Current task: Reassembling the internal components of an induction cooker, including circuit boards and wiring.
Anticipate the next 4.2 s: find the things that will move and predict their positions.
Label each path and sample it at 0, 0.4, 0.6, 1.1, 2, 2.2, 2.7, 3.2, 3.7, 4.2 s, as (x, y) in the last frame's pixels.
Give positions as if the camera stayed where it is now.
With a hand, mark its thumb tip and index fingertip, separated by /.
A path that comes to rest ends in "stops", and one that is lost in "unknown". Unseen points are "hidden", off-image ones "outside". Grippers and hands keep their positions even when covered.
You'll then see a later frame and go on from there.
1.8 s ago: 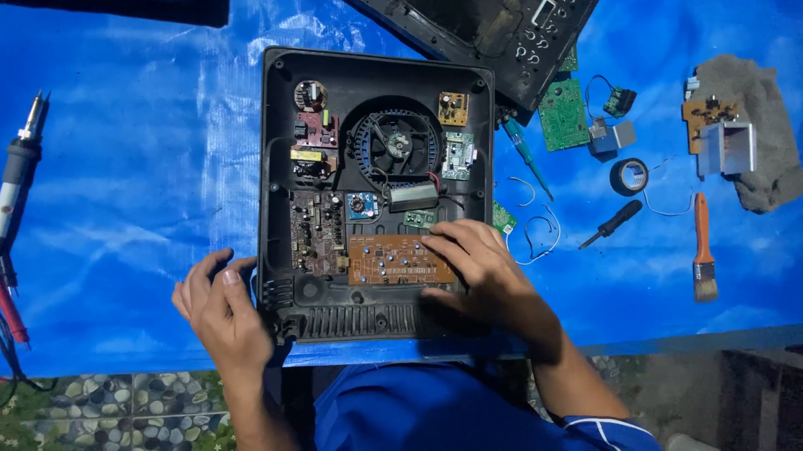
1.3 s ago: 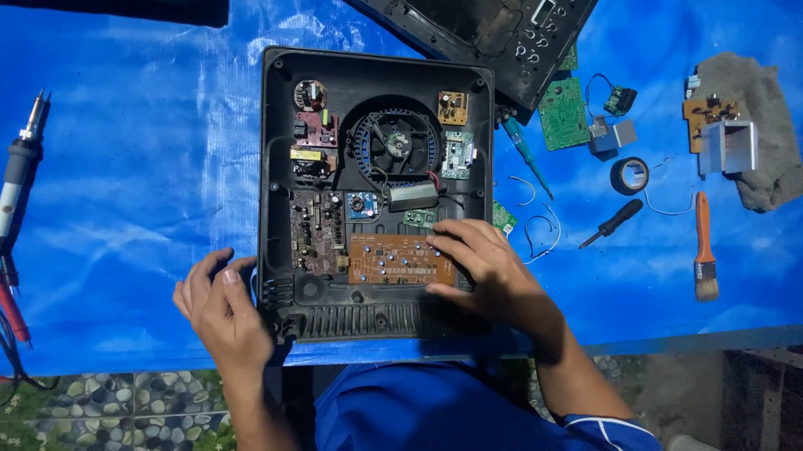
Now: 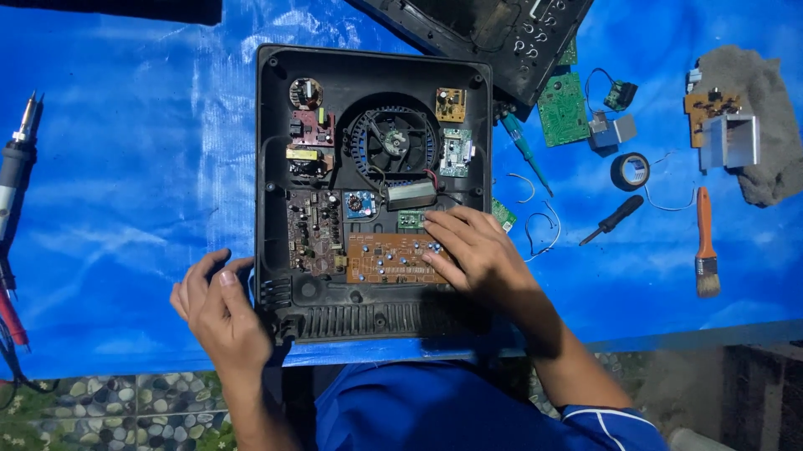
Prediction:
large green circuit board: (563, 110) (563, 110) (563, 110) (563, 95) (569, 147) (569, 145) (549, 141) stops
gray metal bracket: (612, 133) (612, 133) (612, 133) (612, 133) (612, 133) (612, 133) (612, 133) (621, 137) (662, 176) hidden
left hand: (229, 274)/(253, 262) (227, 272)/(249, 262) (225, 271)/(248, 262) (227, 262)/(246, 254) (228, 267)/(249, 259) (230, 266)/(248, 257) (230, 262)/(246, 253) (227, 258)/(246, 254) (230, 255)/(245, 251) (232, 249)/(249, 243)
right hand: (428, 258)/(427, 223) (531, 214)/(539, 185) (588, 204)/(608, 182) (549, 139)/(583, 101) (597, 154)/(603, 135) (596, 159)/(606, 137) (559, 171)/(566, 153) (610, 155)/(632, 126) (655, 197)/(681, 172) (649, 117)/(677, 81)

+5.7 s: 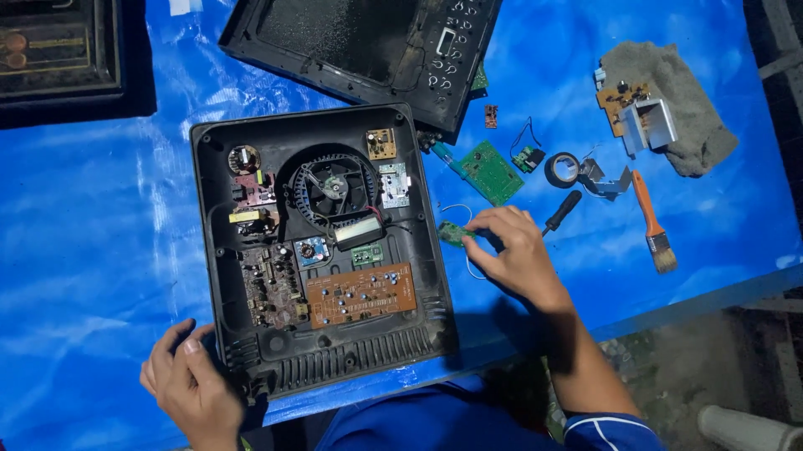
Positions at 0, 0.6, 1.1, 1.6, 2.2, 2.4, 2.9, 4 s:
left hand: (193, 342)/(215, 327) (193, 344)/(214, 332) (189, 349)/(213, 336) (192, 347)/(213, 335) (190, 347)/(213, 332) (192, 347)/(214, 332) (191, 348)/(214, 334) (253, 342)/(208, 313)
right hand: (468, 241)/(470, 229) (480, 234)/(482, 224) (462, 239)/(459, 226) (465, 236)/(459, 222) (397, 245)/(389, 224) (367, 247)/(356, 227) (410, 213)/(401, 200) (407, 233)/(405, 226)

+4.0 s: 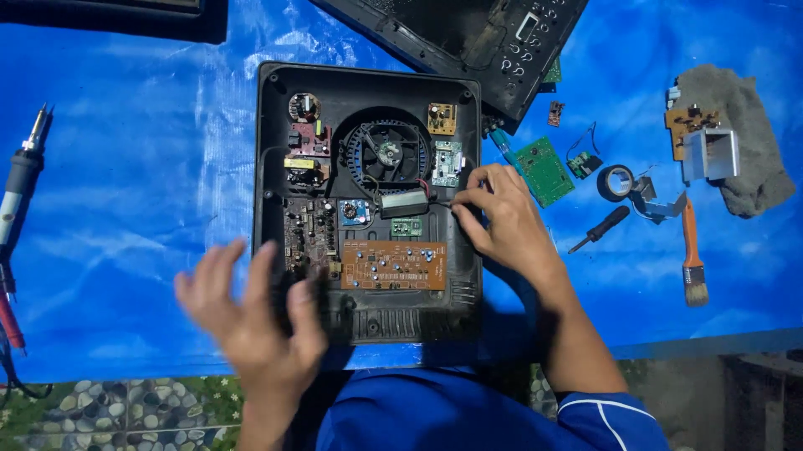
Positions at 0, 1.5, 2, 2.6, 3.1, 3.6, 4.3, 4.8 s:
left hand: (301, 284)/(267, 246) (425, 211)/(437, 179) (420, 205)/(437, 181) (425, 200)/(439, 180) (425, 198)/(440, 182) (393, 205)/(366, 159) (184, 286)/(171, 268) (153, 299)/(150, 282)
right hand: (460, 208)/(459, 201) (449, 200)/(452, 194) (447, 202)/(451, 196) (449, 198)/(455, 199) (450, 198)/(455, 186) stops

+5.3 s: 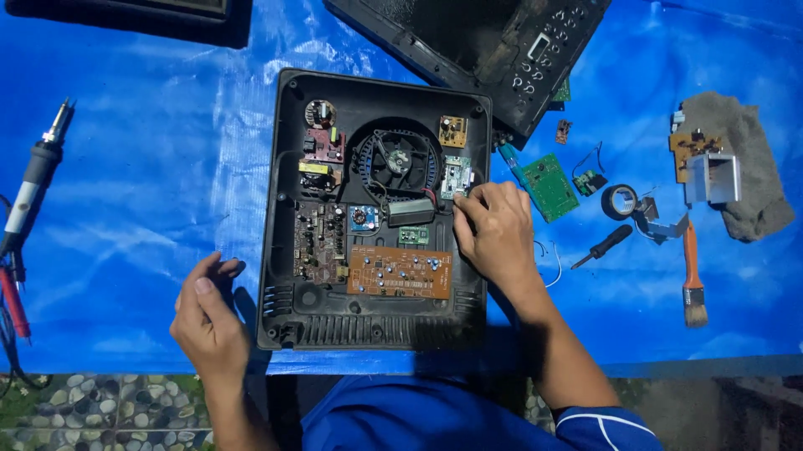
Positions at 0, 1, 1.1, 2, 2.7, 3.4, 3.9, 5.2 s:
left hand: (204, 281)/(216, 255) (219, 278)/(223, 258) (219, 278)/(222, 257) (212, 276)/(225, 259) (213, 277)/(228, 258) (217, 275)/(228, 258) (248, 286)/(233, 277) (400, 224)/(418, 198)
right hand: (459, 208)/(458, 198) (459, 206)/(461, 201) (458, 207)/(460, 200) (465, 201)/(462, 193) (496, 193)/(490, 186) (448, 209)/(450, 209) (454, 211)/(455, 204) (455, 214)/(452, 205)

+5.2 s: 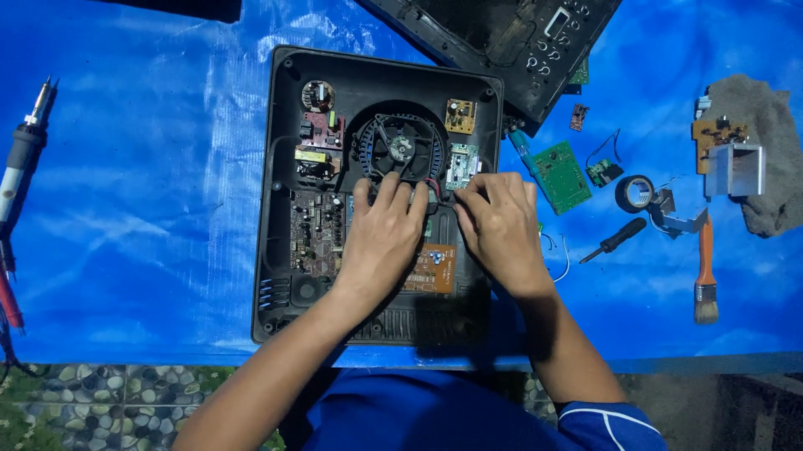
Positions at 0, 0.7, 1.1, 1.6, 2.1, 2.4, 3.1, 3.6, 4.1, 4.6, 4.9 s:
left hand: (401, 213)/(422, 186) (409, 206)/(426, 190) (407, 210)/(431, 188) (409, 209)/(430, 194) stops

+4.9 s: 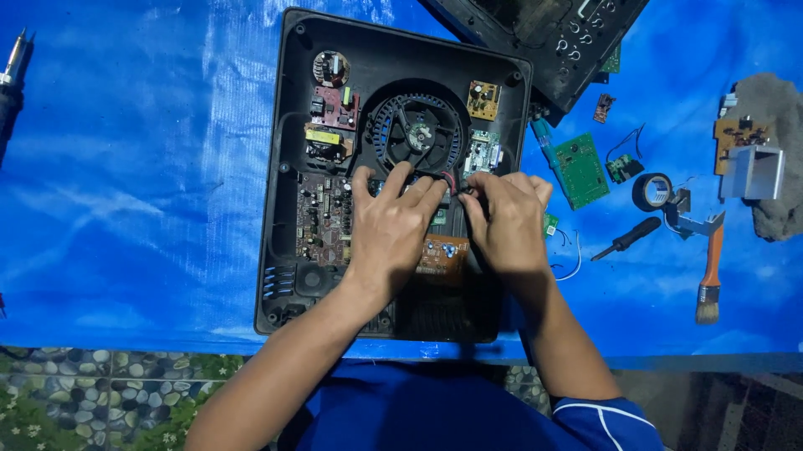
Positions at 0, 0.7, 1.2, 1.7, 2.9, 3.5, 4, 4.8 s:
left hand: (425, 197)/(443, 186) (423, 195)/(443, 186) (423, 194)/(443, 185) (423, 196)/(444, 183) (446, 205)/(449, 197) (460, 227)/(468, 207) (470, 232)/(471, 195) (482, 239)/(465, 184)
right hand: (466, 195)/(468, 183) (470, 195)/(475, 185) (469, 192)/(472, 186) (472, 185)/(474, 188) (481, 182)/(484, 164) (470, 168)/(474, 165) (476, 163)/(477, 163) (479, 164)/(481, 166)

